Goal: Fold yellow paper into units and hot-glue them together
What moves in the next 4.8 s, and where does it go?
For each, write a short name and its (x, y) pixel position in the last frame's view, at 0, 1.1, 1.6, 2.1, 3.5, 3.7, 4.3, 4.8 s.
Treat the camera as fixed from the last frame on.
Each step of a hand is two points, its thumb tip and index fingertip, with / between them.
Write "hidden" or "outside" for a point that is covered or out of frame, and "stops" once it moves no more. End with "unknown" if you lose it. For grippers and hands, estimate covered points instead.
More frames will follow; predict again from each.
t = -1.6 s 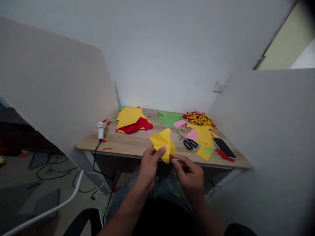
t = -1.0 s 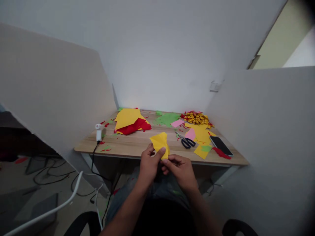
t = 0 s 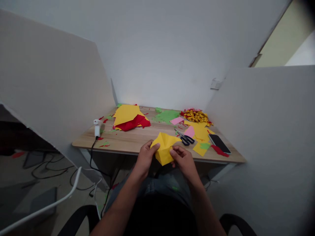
folded yellow paper unit: (165, 147) (159, 131) (160, 129) (160, 124) (160, 133) (160, 131) (161, 130) (163, 132)
white hot glue gun: (97, 127) (97, 127) (94, 129) (125, 119) (181, 132) (180, 133) (177, 136) (178, 135)
left hand: (162, 144)/(161, 145) (124, 132)/(120, 129) (98, 132)/(94, 131) (137, 126)/(129, 121) (153, 134)/(153, 133) (152, 133)/(151, 130) (155, 138)/(155, 132) (159, 135)/(158, 134)
right hand: (170, 149)/(169, 150) (161, 136)/(159, 130) (161, 134)/(160, 134) (144, 136)/(145, 130) (177, 131)/(175, 134) (175, 133)/(174, 135) (170, 135)/(171, 138) (171, 134)/(172, 137)

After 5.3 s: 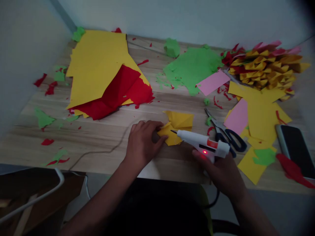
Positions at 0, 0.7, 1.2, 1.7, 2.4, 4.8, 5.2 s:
folded yellow paper unit: (175, 127) (181, 127) (180, 129) (180, 129) (179, 130) (181, 137) (181, 137)
white hot glue gun: (204, 145) (201, 140) (201, 144) (205, 141) (204, 142) (19, 122) (19, 122)
left hand: (164, 135)/(163, 127) (164, 140)/(167, 133) (166, 138)/(168, 135) (165, 139)/(168, 134) (168, 141)/(172, 137) (143, 139)/(146, 152) (114, 137)/(115, 126)
right hand: (192, 149)/(190, 146) (190, 147)/(190, 144) (189, 150)/(192, 147) (192, 148)/(194, 146) (194, 148)/(196, 149) (263, 180)/(220, 206) (210, 132)/(211, 132)

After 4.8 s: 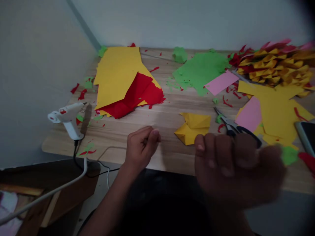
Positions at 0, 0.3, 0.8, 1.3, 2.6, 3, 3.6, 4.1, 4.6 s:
folded yellow paper unit: (193, 128) (193, 128) (193, 128) (193, 128) (180, 122) (184, 121) (181, 126) (177, 146) (177, 147)
left hand: (160, 131)/(161, 143) (134, 130)/(136, 121) unknown
right hand: (266, 152)/(230, 178) (221, 128)/(223, 129) (219, 129)/(220, 128) (209, 121)/(212, 117) (180, 138)/(183, 130) (185, 134)/(186, 135) (186, 137)/(187, 137) (185, 150)/(179, 147) (187, 154)/(181, 149)

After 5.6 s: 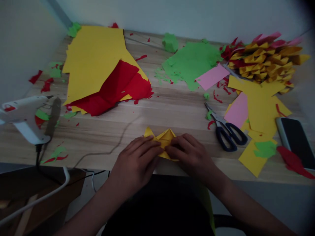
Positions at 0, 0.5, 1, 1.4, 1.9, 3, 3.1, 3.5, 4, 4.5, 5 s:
left hand: (156, 156)/(164, 150) (152, 165)/(163, 158) (154, 165)/(164, 158) (154, 166)/(165, 156) (154, 167)/(164, 157) (153, 164)/(164, 149) (154, 164)/(165, 148) (155, 162)/(164, 147) (155, 165)/(165, 153) (156, 167)/(168, 148) (155, 164)/(168, 146)
right hand: (171, 153)/(167, 150) (168, 150)/(166, 151) (168, 146)/(169, 150) (169, 146)/(170, 151) (169, 150)/(167, 148) (169, 151)/(167, 150) (169, 150)/(167, 149) (168, 144)/(169, 148) (169, 143)/(170, 147) (174, 143)/(173, 142) (175, 151)/(169, 147)

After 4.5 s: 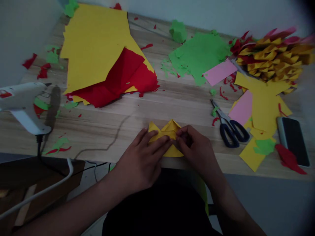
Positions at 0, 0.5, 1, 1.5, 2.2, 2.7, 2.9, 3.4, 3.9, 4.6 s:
folded yellow paper unit: (167, 136) (169, 137) (168, 136) (166, 138) (169, 137) (169, 136) (169, 135) (169, 137) (170, 137) (167, 152)
left hand: (161, 160)/(173, 142) (160, 158)/(174, 141) (160, 152)/(167, 145) (167, 151)/(173, 144) (164, 150)/(173, 147) (171, 146)/(170, 148) (170, 146)/(170, 147) (171, 148)/(173, 135) (171, 147)/(171, 140) (33, 119)/(24, 112)
right hand: (179, 138)/(178, 137) (180, 146)/(173, 142) (173, 137)/(169, 134) (177, 140)/(173, 141) (176, 140)/(173, 141) (181, 141)/(172, 140) (182, 143)/(172, 140) (187, 141)/(177, 136) (182, 143)/(173, 140) (124, 165)/(111, 162)

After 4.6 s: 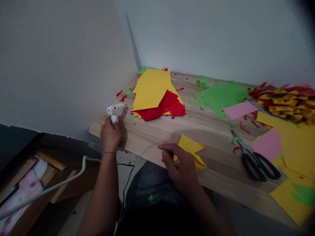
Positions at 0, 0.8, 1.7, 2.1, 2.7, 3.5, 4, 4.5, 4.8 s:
white hot glue gun: (114, 112) (223, 165) (219, 169) (215, 165) (215, 162) (215, 163) (215, 165) (247, 169) (243, 152)
left hand: (117, 121)/(113, 117) (184, 153)/(183, 149) (186, 163)/(187, 152) (188, 162)/(187, 154) (185, 160)/(187, 151) (185, 159)/(187, 153) (185, 160)/(187, 153) (186, 160)/(187, 153) (182, 158)/(189, 156)
right hand: (164, 153)/(158, 149) (215, 170)/(209, 173) (214, 177)/(215, 187) (211, 172)/(217, 187) (209, 167)/(209, 175) (210, 167)/(210, 180) (210, 171)/(209, 181) (233, 172)/(227, 174) (231, 159)/(224, 156)

